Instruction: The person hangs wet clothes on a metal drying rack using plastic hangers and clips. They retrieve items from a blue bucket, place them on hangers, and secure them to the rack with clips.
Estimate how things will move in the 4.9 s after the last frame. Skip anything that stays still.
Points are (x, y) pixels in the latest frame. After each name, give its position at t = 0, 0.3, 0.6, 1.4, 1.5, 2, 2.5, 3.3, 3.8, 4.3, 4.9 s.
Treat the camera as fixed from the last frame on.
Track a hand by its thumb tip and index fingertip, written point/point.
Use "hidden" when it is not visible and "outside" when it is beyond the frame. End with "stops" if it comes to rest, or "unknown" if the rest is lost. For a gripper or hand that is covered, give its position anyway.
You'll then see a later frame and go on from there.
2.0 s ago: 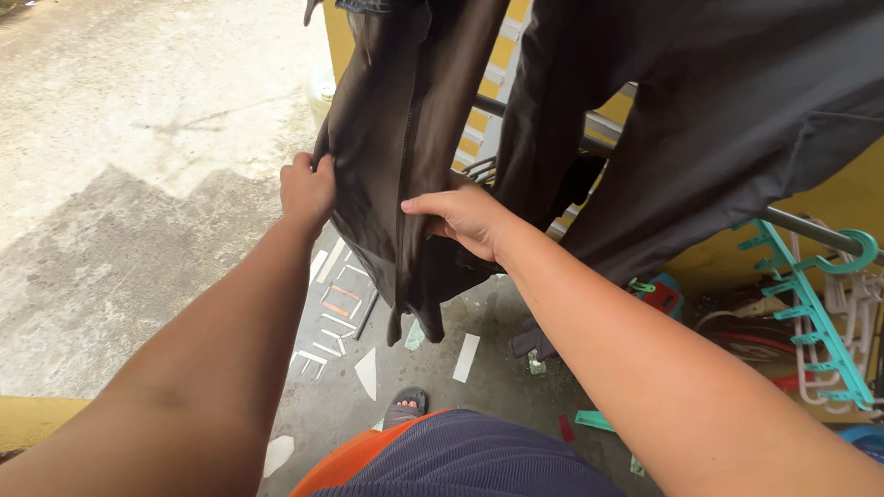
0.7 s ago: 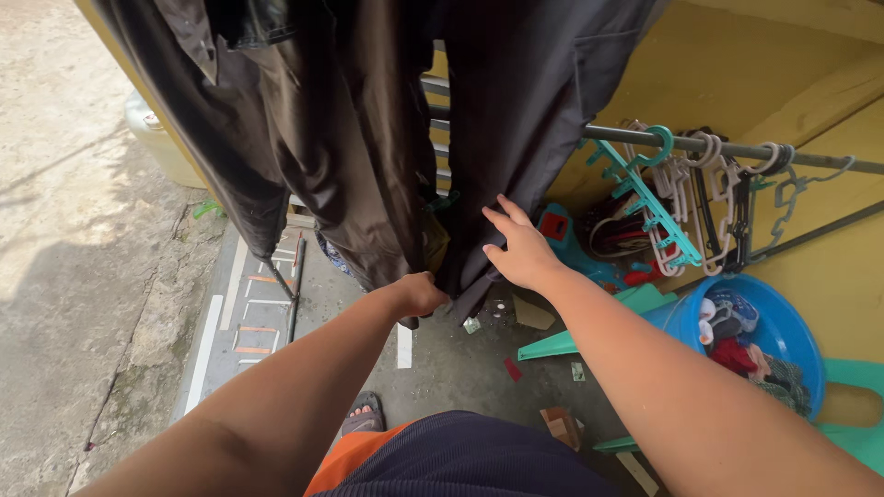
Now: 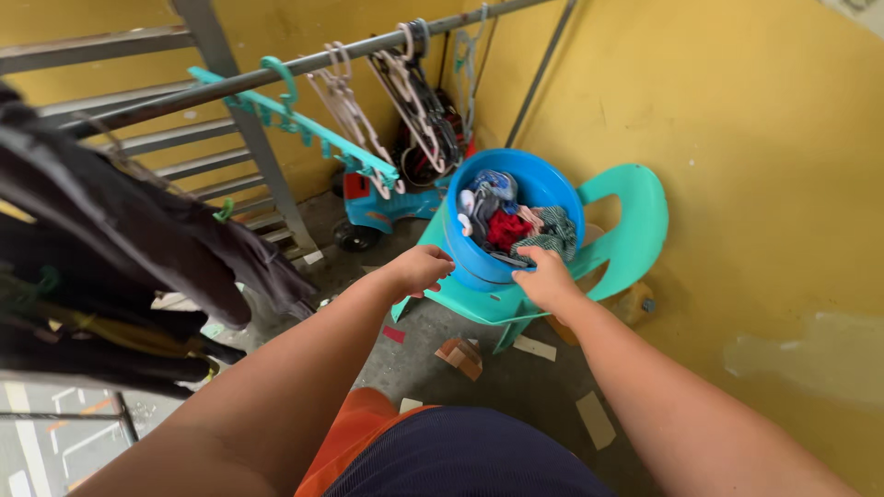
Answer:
dark green drawstring pants: hidden hidden (530, 197) (489, 218) (491, 222) (565, 171) (590, 42) (564, 109) (580, 55) (579, 57) (546, 146)
left hand: (452, 267)/(450, 265) (499, 236)/(501, 234) (523, 204)/(530, 192) (506, 260)/(515, 258) (506, 264)/(514, 260) (518, 228)/(525, 204) (561, 196)/(548, 174) (568, 64)/(568, 23) (529, 30)/(508, 36) (518, 25)/(541, 27) (539, 113)/(503, 99)
right hand: (513, 275)/(517, 251) (545, 270)/(552, 252) (559, 249)/(563, 233) (505, 229)/(521, 214) (504, 237)/(522, 231) (575, 150)/(573, 159) outside (536, 178)/(555, 156) (602, 66)/(601, 55) (623, 46)/(591, 41) (594, 117)/(555, 150)

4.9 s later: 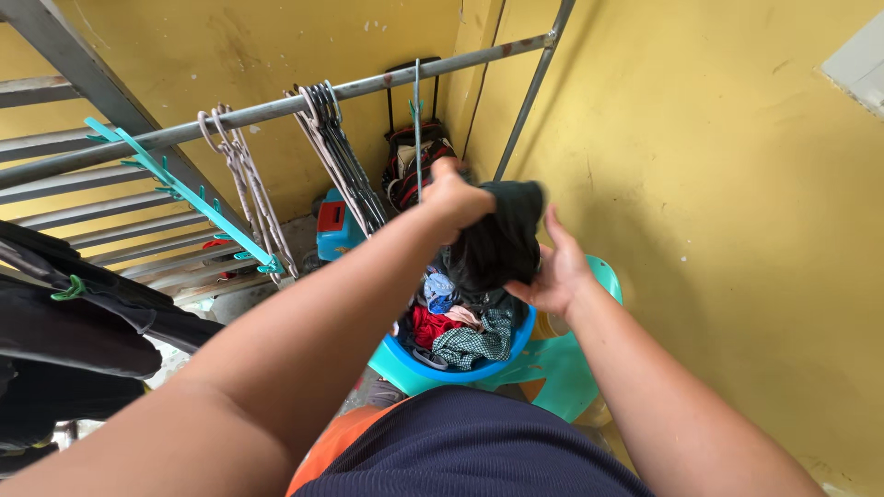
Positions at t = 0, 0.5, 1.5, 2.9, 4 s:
dark green drawstring pants: (497, 235) (491, 273) (465, 156) (494, 217) (632, 151)
left hand: (490, 201)/(456, 178) (459, 257)/(446, 241) (477, 43)/(486, 50) (498, 92)/(494, 98) (480, 182)/(479, 171)
right hand: (550, 213)/(509, 237) (539, 235)/(539, 237) (491, 251)/(482, 244) (550, 225)/(549, 216) unknown

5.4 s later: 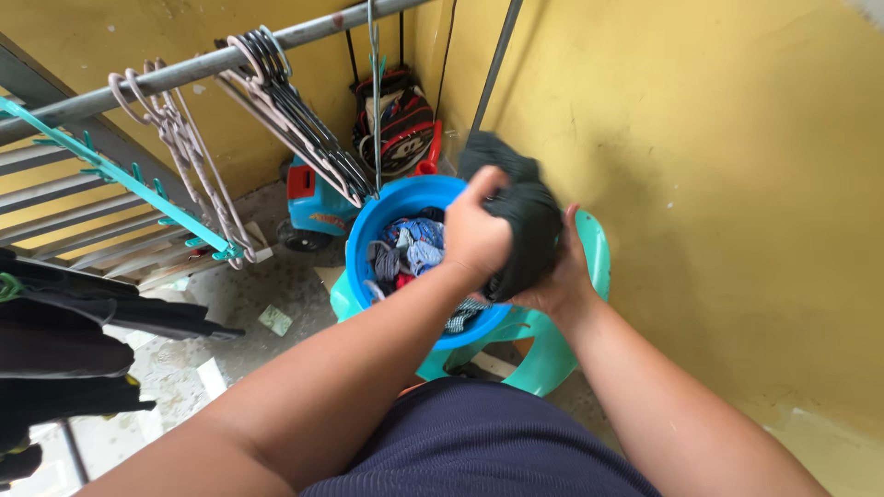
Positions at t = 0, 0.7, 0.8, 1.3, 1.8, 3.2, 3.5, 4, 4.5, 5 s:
dark green drawstring pants: (522, 221) (507, 186) (510, 185) (500, 214) (390, 227) (138, 270) (150, 255) outside outside (82, 293)
left hand: (524, 198)/(508, 189) (463, 139)/(509, 153) (466, 144)/(516, 159) (453, 175)/(493, 179) (335, 218)/(367, 197) (92, 391)/(18, 284) (37, 347)/(35, 311) outside outside outside
right hand: (582, 205)/(509, 216) (543, 147)/(542, 140) (542, 148)/(541, 141) (541, 171)/(517, 177) (456, 209)/(433, 222) (132, 231)/(102, 204) (126, 213)/(124, 188) (55, 233)/(74, 281) (202, 176)/(230, 158) (302, 156)/(324, 157)

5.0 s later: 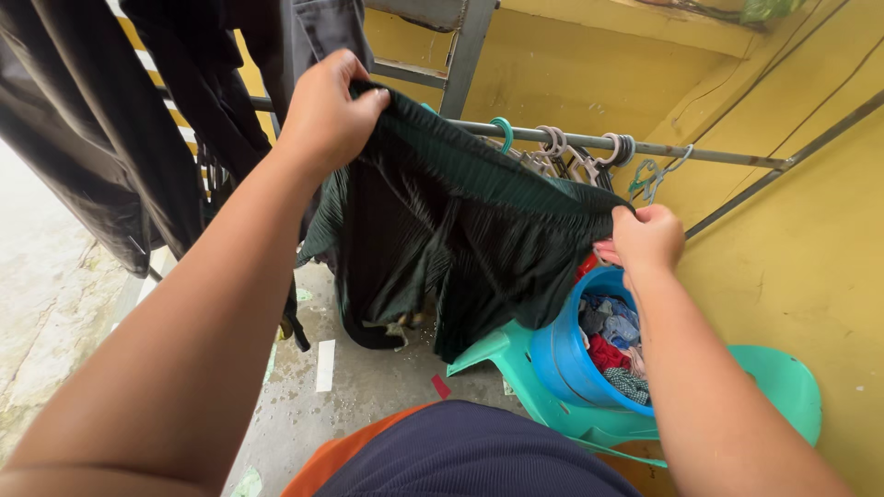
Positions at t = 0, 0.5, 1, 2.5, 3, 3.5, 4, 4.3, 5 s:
dark green drawstring pants: (456, 228) (460, 276) (468, 272) (472, 282) (473, 314) (484, 291) (494, 299) (471, 275) (489, 253)
pale pink plastic hanger: hidden hidden (522, 180) (530, 202) (568, 222) (517, 219) (504, 229) (471, 144) (506, 171)
left hand: (381, 98)/(364, 89) (362, 145)/(360, 146) (413, 148)/(403, 146) (379, 204)/(391, 203) (382, 241)/(400, 235) (376, 166)/(407, 153) (466, 230)/(460, 220) (423, 152)/(419, 151) (463, 150)/(459, 139)
right hand: (621, 213)/(625, 219) (570, 238)/(567, 233) (530, 214)/(550, 194) (566, 241)/(571, 242) (604, 282)/(607, 284) (603, 271)/(600, 268) (586, 243)/(589, 238) (583, 263)/(627, 222) (604, 195)/(581, 187)

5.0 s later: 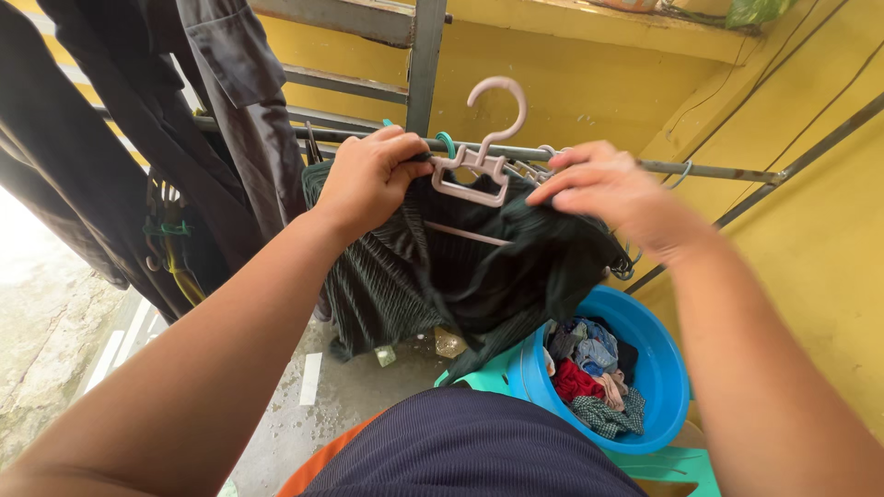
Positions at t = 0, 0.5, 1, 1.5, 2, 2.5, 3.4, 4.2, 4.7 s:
dark green drawstring pants: (456, 269) (453, 255) (498, 282) (544, 249) (593, 218) (584, 208) (493, 241) (458, 205) (382, 14)
pale pink plastic hanger: (470, 186) (492, 209) (533, 181) (606, 146) (645, 113) (630, 95) (526, 146) (422, 47) outside
green clothes clip: hidden hidden outside outside outside outside (625, 164) (524, 43) hidden
left hand: (426, 166)/(422, 155) (371, 92)/(378, 98) (519, 157)/(493, 171) (593, 121)/(567, 119) (645, 83)/(616, 81) (629, 65)/(602, 65) (516, 117)/(493, 118) (403, 2)/(395, 4) outside
right hand: (570, 208)/(547, 200) (548, 221)/(539, 197) (596, 186)/(598, 162) (668, 199)/(680, 169) outside outside (618, 167)/(602, 155) (530, 112)/(497, 87) outside

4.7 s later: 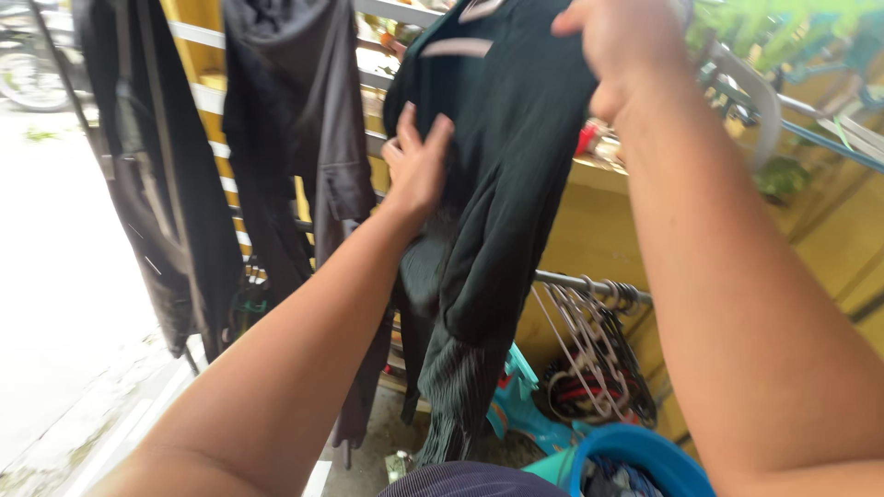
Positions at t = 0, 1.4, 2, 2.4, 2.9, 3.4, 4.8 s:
dark green drawstring pants: (483, 193) (474, 252) (524, 286) (534, 274) (523, 250) (536, 288) (493, 270)
left hand: (440, 119)/(404, 103) (447, 390)/(448, 386) (470, 306)/(445, 288) (457, 314)/(449, 306) (441, 333)/(436, 325) (438, 301)/(413, 302) (430, 247)/(422, 258)
right hand: (577, 17)/(575, 28) (510, 267)/(519, 250) (558, 332)/(565, 312) (589, 322)/(585, 319) (566, 311)/(564, 314) (594, 321)/(569, 316) (468, 343)/(462, 344)

